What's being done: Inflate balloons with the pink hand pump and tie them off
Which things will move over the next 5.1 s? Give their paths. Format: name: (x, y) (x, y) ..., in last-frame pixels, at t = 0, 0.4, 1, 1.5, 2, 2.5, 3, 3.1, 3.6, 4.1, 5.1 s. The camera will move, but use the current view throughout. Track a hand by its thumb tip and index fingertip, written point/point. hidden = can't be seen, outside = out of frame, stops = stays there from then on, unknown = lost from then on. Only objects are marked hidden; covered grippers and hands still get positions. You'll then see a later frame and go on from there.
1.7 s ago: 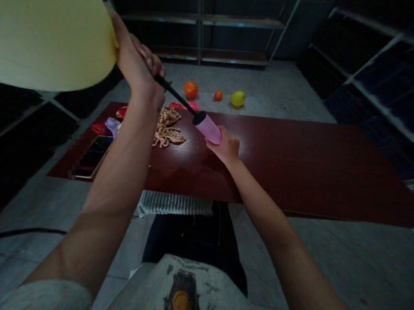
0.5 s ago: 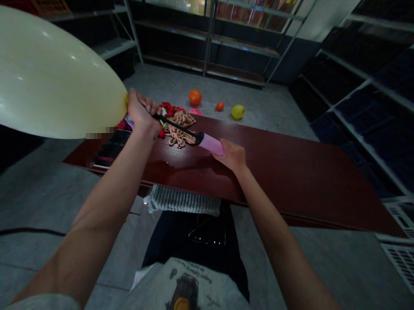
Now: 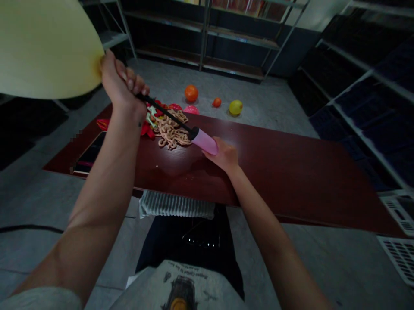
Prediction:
pale yellow balloon: (44, 45) (156, 17) (122, 35) (39, 65) (2, 12) outside (101, 35) (96, 60) (25, 87) outside (97, 74)
pink hand pump: (202, 139) (219, 131) (211, 130) (201, 141) (203, 139) (223, 128) (211, 132) (210, 134) (202, 144) (213, 137) (209, 136)
left hand: (108, 52)/(122, 78) (198, 28)/(205, 64) (183, 80)/(188, 96) (133, 83)/(136, 103) (109, 56)/(117, 79) (218, 53)/(216, 82) (182, 84)/(185, 100) (173, 87)/(175, 102) (122, 98)/(124, 113) (119, 40)/(133, 71) (168, 89)/(174, 106)
right hand: (204, 151)/(211, 139) (211, 143)/(220, 137) (211, 142)/(219, 135) (206, 150)/(212, 141) (205, 150)/(212, 139) (215, 140)/(224, 136) (212, 144)/(221, 135) (212, 145)/(220, 136) (208, 150)/(214, 141) (211, 147)/(219, 137) (208, 147)/(217, 137)

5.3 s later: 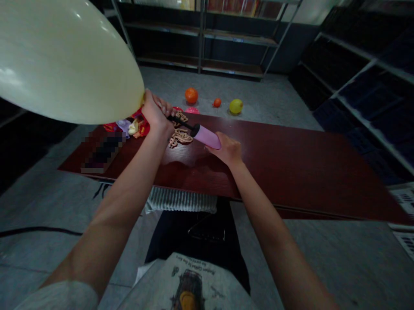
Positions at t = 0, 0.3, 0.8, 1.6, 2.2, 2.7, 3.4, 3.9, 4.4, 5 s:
pale yellow balloon: (65, 60) (44, 88) (55, 64) (141, 43) (37, 73) (20, 83) (161, 26) (96, 31) (23, 80) outside
pink hand pump: (204, 135) (200, 140) (205, 136) (218, 127) (203, 139) (199, 141) (222, 126) (210, 130) (201, 141) (204, 137)
left hand: (147, 89)/(154, 106) (114, 98)/(122, 112) (105, 59)/(122, 82) (196, 73)/(201, 93) (130, 93)/(138, 107) (104, 91)/(115, 107) (210, 66)/(213, 88) (179, 80)/(184, 99) (128, 94)/(134, 110) (108, 52)/(121, 82)
right hand: (207, 146)/(214, 135) (206, 148)/(213, 138) (206, 148)/(213, 136) (212, 139)/(222, 132) (206, 148)/(214, 137) (204, 150)/(211, 138) (215, 137)/(224, 132) (210, 143)/(218, 133) (206, 150)/(213, 140) (205, 148)/(213, 136)

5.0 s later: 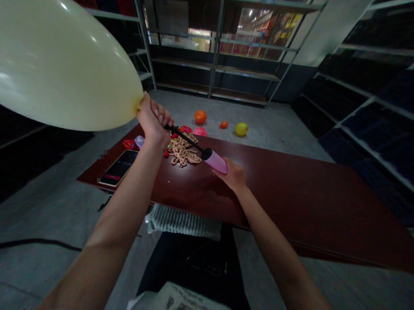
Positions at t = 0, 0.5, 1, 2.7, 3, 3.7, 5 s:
pale yellow balloon: (65, 65) (202, 52) (134, 64) (177, 64) (136, 69) (73, 117) (160, 91)
pink hand pump: (213, 160) (251, 155) (231, 156) (247, 154) (234, 155) (202, 161) (240, 158)
left hand: (146, 92)/(151, 113) (229, 97)/(228, 119) (192, 113)/(193, 125) (221, 104)/(223, 121) (199, 111)/(202, 124) (147, 124)/(147, 135) (213, 124)/(215, 141)
right hand: (213, 170)/(221, 159) (221, 161)/(229, 156) (215, 164)/(224, 155) (221, 161)/(229, 156) (217, 163)/(225, 155) (211, 172)/(218, 163) (219, 160)/(226, 145)

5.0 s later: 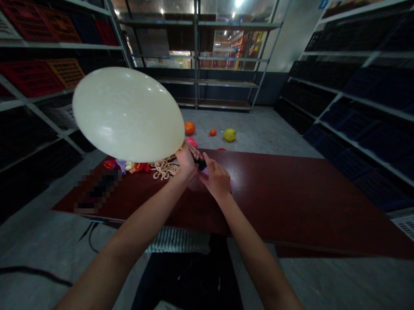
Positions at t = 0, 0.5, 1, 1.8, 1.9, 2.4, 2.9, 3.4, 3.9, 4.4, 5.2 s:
pale yellow balloon: (128, 115) (170, 122) (196, 127) (184, 136) (187, 136) (200, 135) (211, 136) (209, 133) (208, 132) (211, 132) (203, 132)
pink hand pump: (204, 168) (195, 185) (190, 184) stops
short beige string: hidden hidden hidden hidden hidden hidden hidden (161, 148) (161, 140) (203, 158) (202, 161)
right hand: (199, 170)/(204, 154) (188, 190)/(185, 177) (192, 163)/(179, 153) (194, 164)/(191, 166) (195, 164)/(191, 166) (196, 160)/(192, 161) (197, 156)/(194, 157) (197, 156)/(194, 156) (196, 156)/(193, 156) (201, 158)/(197, 161) (199, 161)/(194, 162)

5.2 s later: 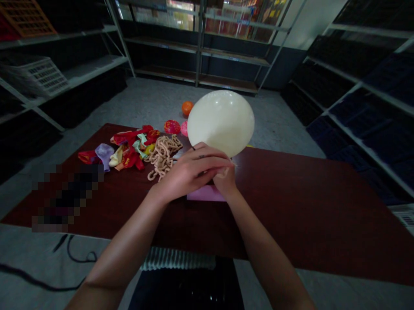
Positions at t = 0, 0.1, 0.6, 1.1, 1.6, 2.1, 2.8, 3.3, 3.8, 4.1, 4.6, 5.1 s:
pale yellow balloon: (221, 123) (218, 122) (215, 123) (211, 117) (213, 124) (212, 118) (217, 100) (208, 107) (208, 112) (213, 120) (189, 118) (190, 123)
short beige string: (223, 171) (220, 169) (214, 158) (217, 160) (215, 163) (215, 157) (213, 154) (207, 149) (202, 153) (205, 163) (216, 161) (215, 161)
left hand: (218, 167)/(232, 166) (213, 160)/(221, 157) (201, 154)/(213, 148) (209, 154)/(213, 151) (208, 151)/(208, 154) (206, 144)/(202, 148) (215, 153)/(213, 151) (202, 143)/(201, 146) (201, 143)/(200, 146) (201, 144)/(201, 148) (211, 159)/(214, 159) (210, 154)/(210, 150)
right hand: (209, 160)/(202, 160) (207, 159)/(202, 165) (210, 152)/(205, 151) (209, 153)/(206, 156) (206, 154)/(204, 139) (213, 153)/(210, 160) (203, 159)/(204, 157) (201, 162)/(200, 164) (199, 168)/(197, 170) (205, 154)/(202, 158) (213, 148)/(217, 156) (212, 149)/(216, 160)

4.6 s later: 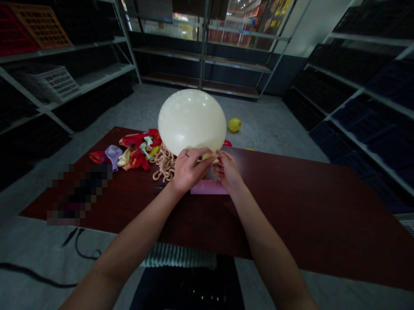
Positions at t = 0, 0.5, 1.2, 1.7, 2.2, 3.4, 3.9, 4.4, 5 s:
pale yellow balloon: (192, 122) (193, 126) (223, 116) (215, 116) (217, 128) (222, 131) (224, 133) (224, 133) (219, 132)
short beige string: (217, 162) (216, 162) (211, 158) (213, 161) (203, 153) (199, 156) (199, 156) (198, 155) (201, 157)
left hand: (212, 161)/(215, 160) (212, 155)/(211, 152) (208, 157)/(215, 156) (208, 155)/(207, 155) (202, 149)/(205, 152) (210, 147)/(202, 156) (212, 147)/(203, 157) (212, 145)/(205, 156) (210, 149)/(216, 147)
right hand: (214, 150)/(218, 158) (213, 151)/(217, 161) (207, 156)/(211, 168) (216, 155)/(214, 159) (212, 163)/(211, 163) (204, 160)/(199, 155) (203, 161)/(198, 158) (201, 162)/(198, 158) (201, 162)/(201, 160)

